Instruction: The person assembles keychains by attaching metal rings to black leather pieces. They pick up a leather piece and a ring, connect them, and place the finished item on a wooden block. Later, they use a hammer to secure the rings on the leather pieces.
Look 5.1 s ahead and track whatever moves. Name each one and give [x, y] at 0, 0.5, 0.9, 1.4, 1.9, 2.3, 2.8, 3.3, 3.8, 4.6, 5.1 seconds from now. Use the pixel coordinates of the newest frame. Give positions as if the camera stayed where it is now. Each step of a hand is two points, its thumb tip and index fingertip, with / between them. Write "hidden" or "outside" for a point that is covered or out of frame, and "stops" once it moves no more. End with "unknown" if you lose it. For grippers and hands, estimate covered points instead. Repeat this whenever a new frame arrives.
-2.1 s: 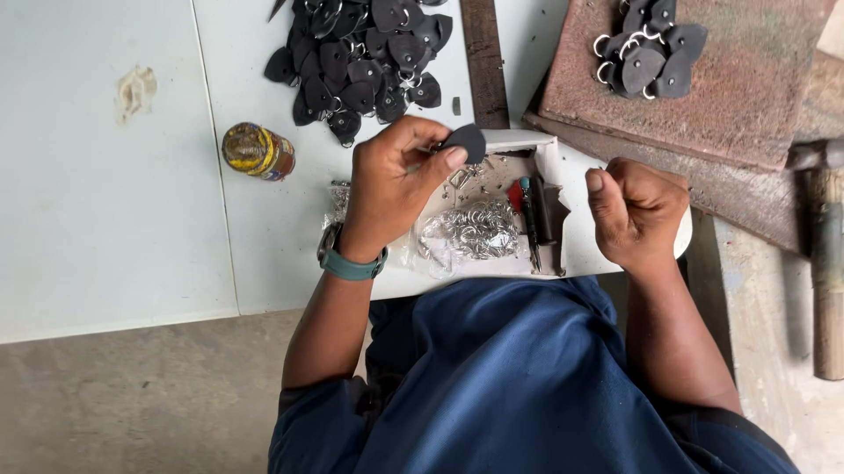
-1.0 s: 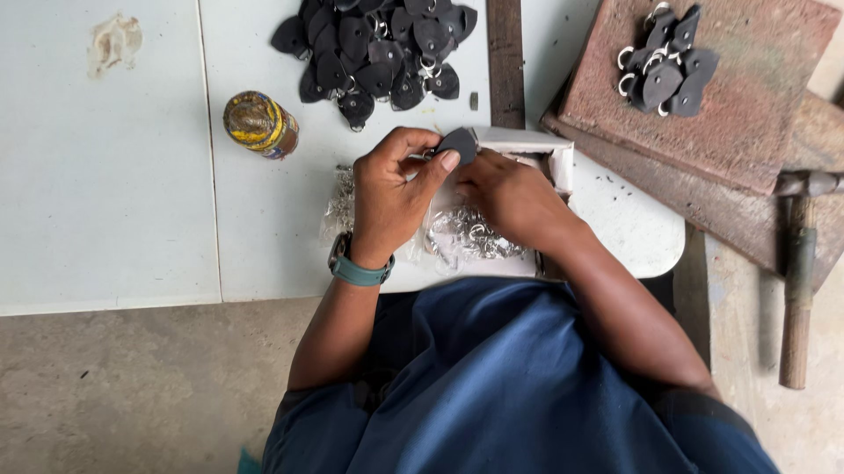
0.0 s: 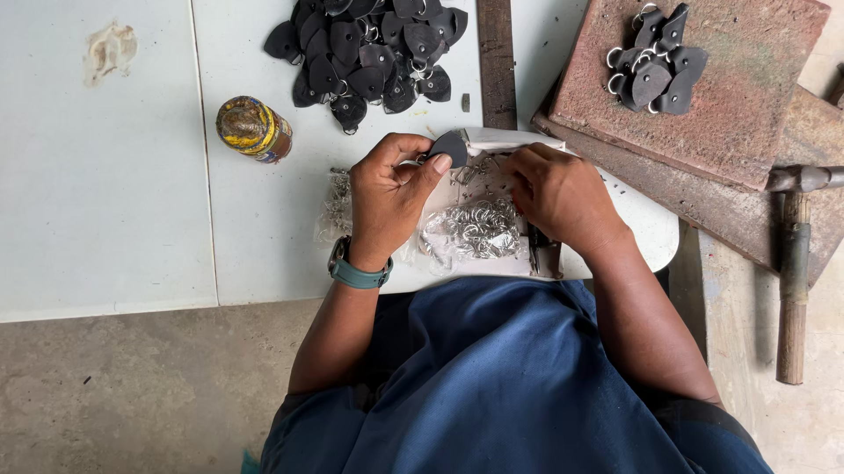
black leather key fob with ring: [448, 149] [449, 153] [451, 151] [458, 157] [460, 158] [460, 167] [465, 169] [488, 202] [419, 169] [386, 172] [395, 176]
small clear bag of metal rings: [477, 230] [477, 230] [477, 230] [477, 230] [477, 230] [477, 230] [477, 230] [477, 230] [451, 220] [475, 217] [469, 188]
left hand: [444, 158]/[434, 148] [445, 161]/[434, 153] [446, 162]/[434, 150] [453, 168]/[441, 155] [455, 170]/[443, 158] [460, 174]/[447, 163] [464, 175]/[452, 161] [484, 205]/[480, 194] [417, 175]/[410, 160] [382, 174]/[373, 157] [392, 176]/[376, 158]
right hand: [512, 188]/[512, 167] [498, 174]/[478, 154] [536, 168]/[519, 145] [495, 163]/[503, 159] [505, 175]/[506, 166] [527, 170]/[520, 174] [516, 181]/[519, 177] [536, 222]/[544, 197] [474, 243]/[472, 213] [500, 202]/[499, 178] [517, 194]/[515, 169]

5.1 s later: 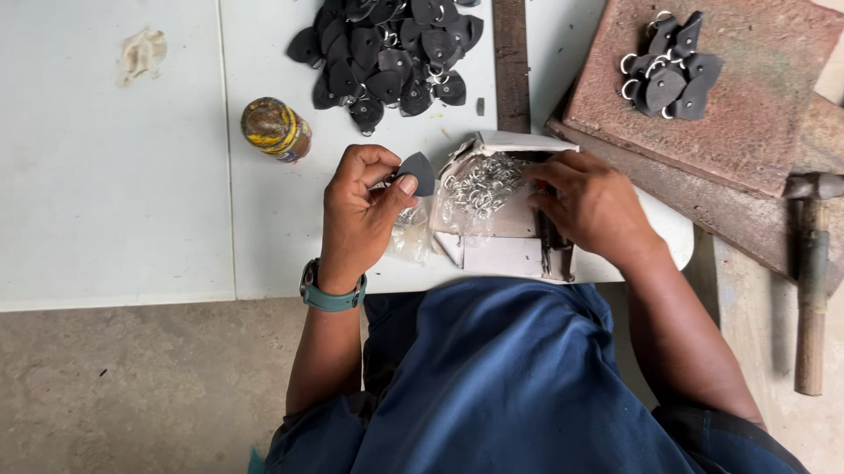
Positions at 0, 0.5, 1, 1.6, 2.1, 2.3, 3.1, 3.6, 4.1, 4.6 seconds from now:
black leather key fob with ring: [414, 174] [424, 184] [394, 165] [359, 156] [361, 152] [353, 152] [337, 150] [351, 166] [372, 169] [378, 166]
small clear bag of metal rings: [485, 187] [475, 186] [498, 184] [516, 186] [541, 179] [532, 171] [520, 191] stops
clear plastic bag of rivets: [409, 226] [409, 226] [409, 226] [409, 226] [409, 226] [409, 226] [369, 186] [389, 164] [404, 148] [417, 144]
left hand: [412, 174]/[396, 157] [420, 182]/[415, 169] [387, 163]/[376, 149] [353, 155]/[339, 138] [353, 151]/[338, 134] [348, 148]/[333, 130] [331, 151]/[314, 131] [345, 161]/[330, 145] [367, 168]/[356, 153] [372, 167]/[363, 153]
right hand: [531, 195]/[529, 171] [501, 216]/[486, 184] [519, 201]/[514, 193] [541, 201]/[538, 191] [571, 172]/[569, 165] [567, 163]/[565, 156] [420, 157]/[419, 153] [438, 133]/[428, 113] [415, 195]/[404, 180] [416, 198]/[410, 189]

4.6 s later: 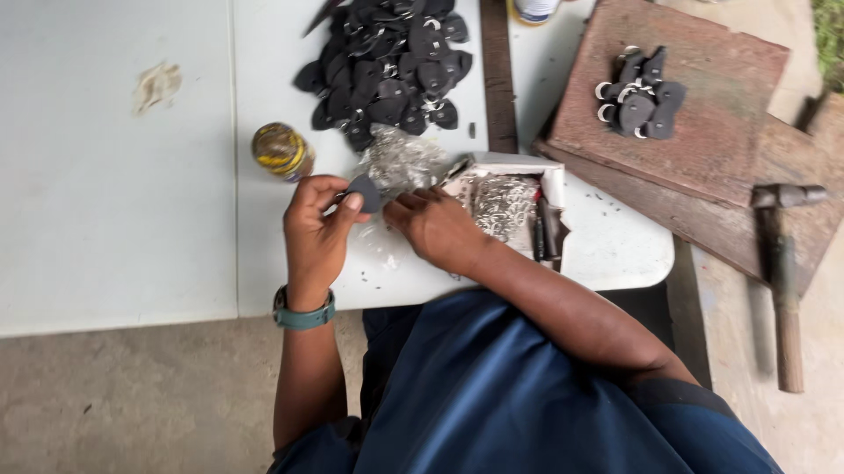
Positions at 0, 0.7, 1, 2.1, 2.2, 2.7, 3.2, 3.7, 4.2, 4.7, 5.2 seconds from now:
black leather key fob with ring: [363, 195] [452, 189] [475, 185] [502, 219] [512, 228] [562, 199] [654, 149] [660, 146] [690, 216] [694, 217] [700, 218]
clear plastic bag of rivets: [398, 174] [386, 195] stops
square reddish paving tile: [665, 101] [665, 101] [665, 101] [665, 101] [665, 101] [665, 101] [648, 89] [657, 91] [679, 88] stops
left hand: [357, 196]/[348, 184] [436, 196]/[422, 182] [453, 199]/[446, 190] [475, 230]/[464, 220] [478, 234]/[466, 226] [522, 199]/[520, 182] [624, 150]/[618, 146] [633, 142]/[629, 135] [675, 198]/[678, 191] [661, 200]/[667, 194] [527, 239]/[534, 228]
right hand: [400, 225]/[394, 217] [458, 221]/[472, 207] [476, 206]/[506, 180] [484, 231]/[494, 212] [489, 239]/[500, 220] [553, 232]/[574, 188] [680, 196]/[696, 149] [695, 179]/[708, 134] [689, 228]/[702, 212] [673, 244]/[681, 228] [537, 281]/[549, 253]

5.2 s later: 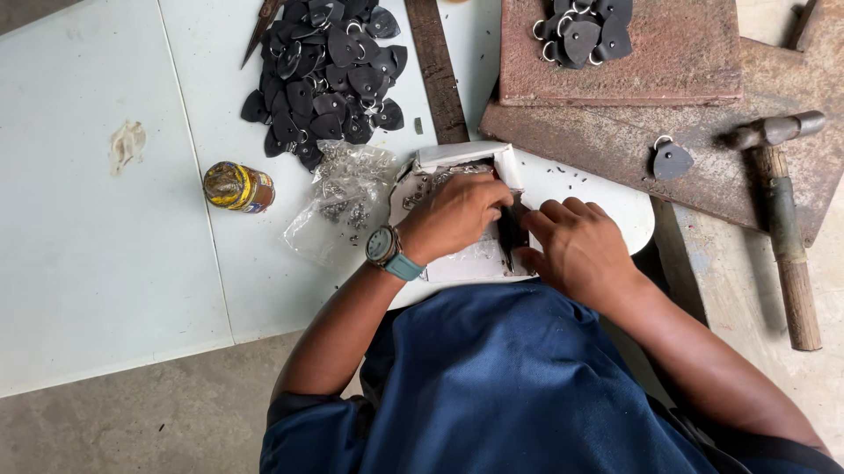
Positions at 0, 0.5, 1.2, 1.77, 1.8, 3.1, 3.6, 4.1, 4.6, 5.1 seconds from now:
black leather key fob with ring: [671, 161] [671, 161] [666, 166] [666, 151] [665, 148] [639, 151] stops
ball-peen hammer with wooden handle: [783, 217] [783, 217] [783, 217] [783, 217] [783, 217] [767, 207] [811, 212] outside outside outside
steel rivet-setting punch: [517, 226] [511, 216] [540, 192] [537, 146] [538, 143] [596, 126] [656, 123] [660, 128] [649, 137] [647, 135]
left hand: [500, 215]/[505, 202] [493, 220]/[493, 219] [542, 202]/[537, 190] [547, 154]/[545, 127] [548, 156]/[546, 126] [612, 149]/[602, 139] [662, 139]/[653, 121] [654, 153]/[656, 129] [646, 151]/[645, 130] [642, 151]/[640, 130]
right hand: [520, 255]/[527, 225] [516, 240]/[520, 219] [644, 184]/[665, 149] [654, 180]/[683, 135] [659, 183]/[683, 136] [717, 216]/[760, 171] [786, 224]/[796, 176] [803, 153]/outside outside [796, 113]/[799, 113]

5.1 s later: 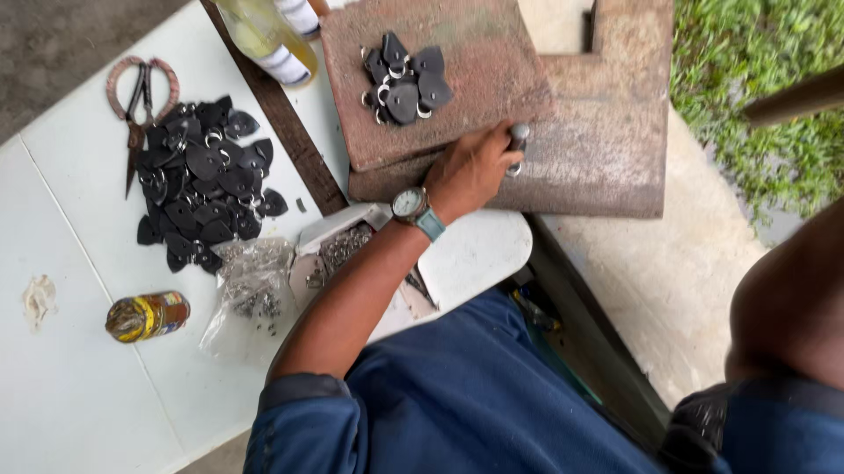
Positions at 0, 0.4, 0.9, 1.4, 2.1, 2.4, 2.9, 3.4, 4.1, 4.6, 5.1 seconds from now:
black leather key fob with ring: [514, 158] [514, 158] [516, 150] [295, 124] hidden hidden hidden hidden hidden hidden hidden
black leather key fob with ring: [402, 101] [402, 101] [402, 101] [402, 101] [411, 95] [490, 167] [519, 170] stops
ball-peen hammer with wooden handle: [798, 100] [661, 154] [643, 200] [642, 209] [642, 209] [642, 209] [642, 209] [651, 210] [649, 180] [824, 121] [827, 105]
steel rivet-setting punch: [518, 140] [488, 130] [516, 164] [324, 166] [325, 154] [468, 143] [492, 147] [510, 137] [518, 149] stops
left hand: [519, 154]/[512, 135] [506, 140]/[495, 138] [518, 173]/[507, 169] [309, 155]/[296, 132] [335, 146]/[343, 151] [492, 155]/[486, 162] [492, 146]/[507, 140] [515, 150]/[512, 137] [523, 163]/[519, 146] [525, 165]/[525, 135] [524, 160]/[521, 132]
right hand: [615, 101]/[619, 100] [648, 151]/[660, 118] [613, 201]/[613, 164] [426, 126]/[415, 91] [416, 98]/[404, 84] [506, 186]/[500, 188] [519, 208]/[520, 194] [622, 207]/[630, 197] [647, 190]/[657, 163] [764, 88]/[762, 90] [698, 80]/[697, 77]

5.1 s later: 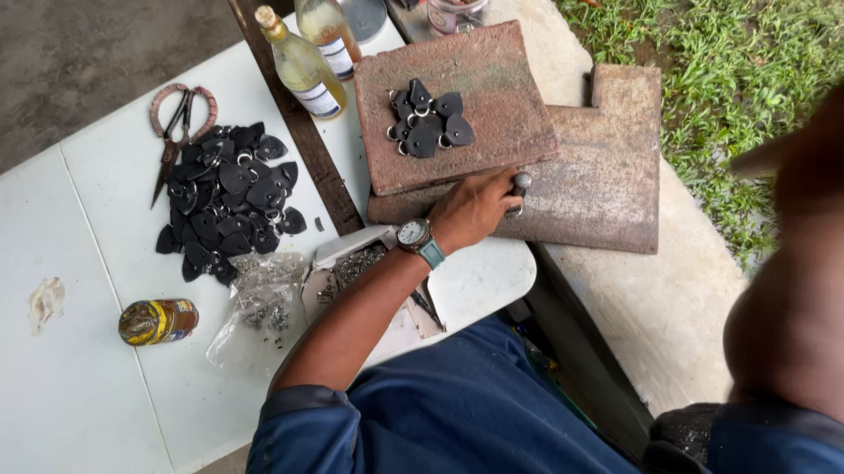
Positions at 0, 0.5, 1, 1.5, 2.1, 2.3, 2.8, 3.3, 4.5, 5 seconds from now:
black leather key fob with ring: [516, 200] [516, 200] [509, 211] [272, 175] hidden hidden hidden hidden hidden hidden
black leather key fob with ring: [421, 140] [421, 140] [421, 140] [429, 135] [463, 125] [532, 175] [520, 204] [522, 197] [543, 200] [543, 200]
ball-peen hammer with wooden handle: [778, 155] [675, 225] [611, 242] [647, 249] [647, 249] [647, 249] [647, 249] [647, 249] [801, 163] [829, 189]
steel rivet-setting punch: [520, 187] [488, 183] [497, 205] [281, 179] [418, 170] [487, 164] [501, 165] [510, 176] [547, 188] [547, 191]
left hand: [520, 198]/[517, 172] [496, 194]/[490, 188] [511, 211]/[495, 207] [293, 178]/[284, 187] [441, 175]/[434, 148] [515, 166]/[521, 165] [513, 171]/[514, 175] [520, 188]/[512, 178] [546, 204]/[543, 174] [545, 204]/[540, 180]
right hand: [670, 133]/[669, 130] [645, 222]/[653, 193] [588, 244]/[590, 210] [443, 141]/[422, 128] [458, 140]/[459, 104] [517, 181]/[544, 162] [535, 258]/[533, 227] [531, 259]/[533, 215] [717, 180]/[748, 149] [725, 192]/[730, 197]

